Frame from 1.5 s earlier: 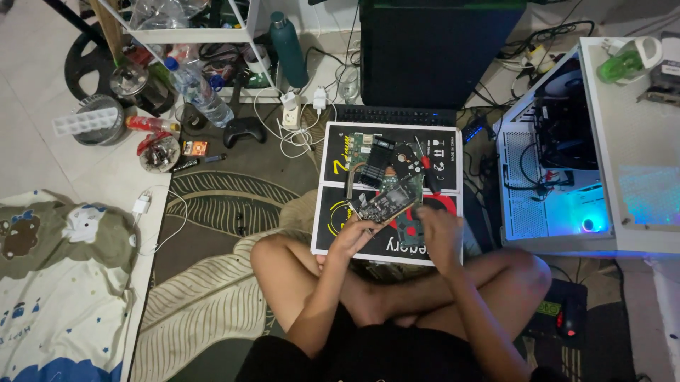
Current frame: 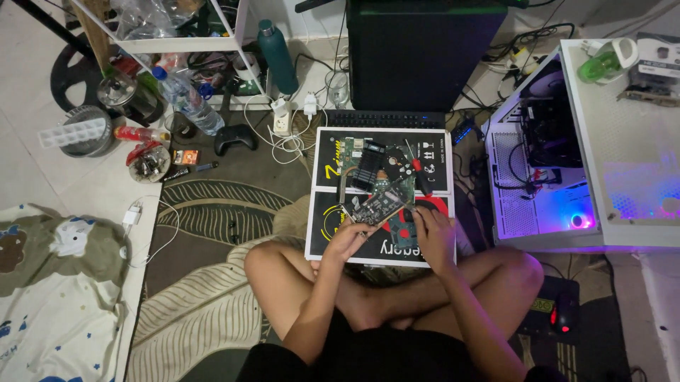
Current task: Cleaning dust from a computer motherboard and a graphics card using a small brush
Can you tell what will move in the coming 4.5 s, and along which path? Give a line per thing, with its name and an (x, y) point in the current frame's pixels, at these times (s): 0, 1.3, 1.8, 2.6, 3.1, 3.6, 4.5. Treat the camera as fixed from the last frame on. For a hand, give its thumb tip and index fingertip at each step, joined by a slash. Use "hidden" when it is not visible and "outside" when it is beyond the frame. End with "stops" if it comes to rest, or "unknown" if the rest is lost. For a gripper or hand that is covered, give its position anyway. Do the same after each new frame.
small pink toothbrush: (408, 207) (408, 207) (404, 210) (394, 213) stops
right hand: (412, 215)/(414, 211) (411, 215)/(413, 212) (407, 218)/(408, 215) (403, 223)/(405, 219) stops

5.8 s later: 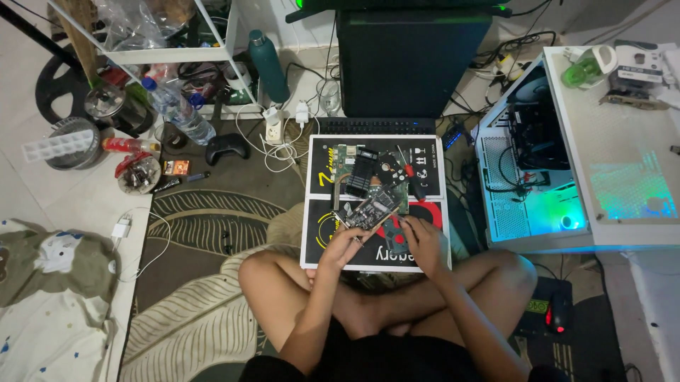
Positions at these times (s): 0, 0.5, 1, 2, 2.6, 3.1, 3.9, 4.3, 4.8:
small graphics card with metal bracket: (371, 211) (372, 211) (372, 211) (384, 216) (403, 228) (388, 235) (394, 247) stops
small pink toothbrush: (395, 215) (395, 214) (395, 214) (422, 202) (425, 212) (431, 209) (404, 254) (398, 262) (400, 259)
left hand: (370, 234)/(366, 213) (367, 234)/(363, 213) (368, 236)/(363, 214) (378, 237)/(383, 220) (406, 241)/(404, 221) (384, 244)/(389, 233) (391, 248)/(395, 239) (384, 257)/(395, 239) (386, 255)/(394, 241)
right hand: (402, 223)/(403, 221) (401, 224)/(404, 221) (402, 225)/(404, 222) (427, 218)/(422, 215) (424, 225)/(423, 219) (434, 224)/(429, 223) (410, 269)/(406, 266) (405, 282)/(401, 273) (410, 287)/(404, 272)

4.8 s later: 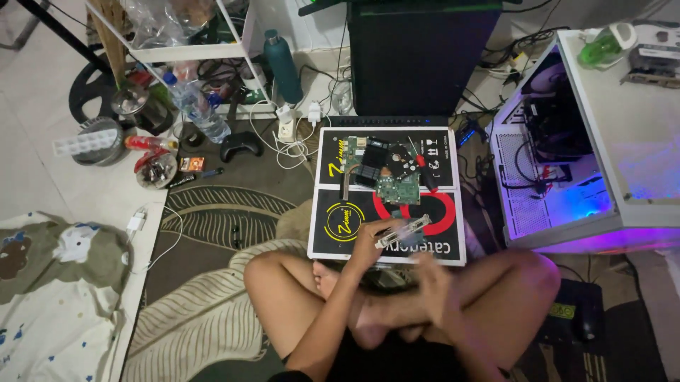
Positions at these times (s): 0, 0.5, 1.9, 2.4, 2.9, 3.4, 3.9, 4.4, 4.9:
small pink toothbrush: (411, 244) (420, 237) (403, 247) (397, 251) (403, 241) (421, 233) (420, 229) (413, 232) (402, 234)
right hand: (421, 273)/(415, 258) (428, 263)/(418, 256) (417, 268)/(405, 261) (411, 269)/(400, 265) (415, 263)/(402, 256) (431, 261)/(419, 253) (430, 260)/(418, 249) (427, 260)/(412, 252) (416, 262)/(439, 271)

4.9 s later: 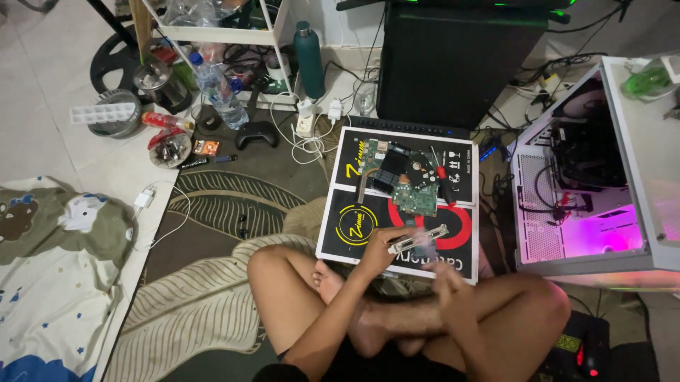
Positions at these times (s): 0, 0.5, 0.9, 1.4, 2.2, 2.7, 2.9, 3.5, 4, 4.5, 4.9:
small pink toothbrush: (429, 250) (427, 254) (422, 258) (421, 257) (417, 263) (415, 262) (414, 261) (447, 244) (441, 245) (427, 252) (425, 252)
right hand: (442, 282)/(464, 294) (439, 278)/(426, 271) (433, 285)/(422, 278) (432, 280)/(418, 278) (433, 287)/(425, 277) (429, 285)/(421, 274) (428, 285)/(419, 276) (454, 269)/(452, 259) (450, 270)/(446, 260) (437, 277)/(429, 272) (437, 277)/(428, 271)

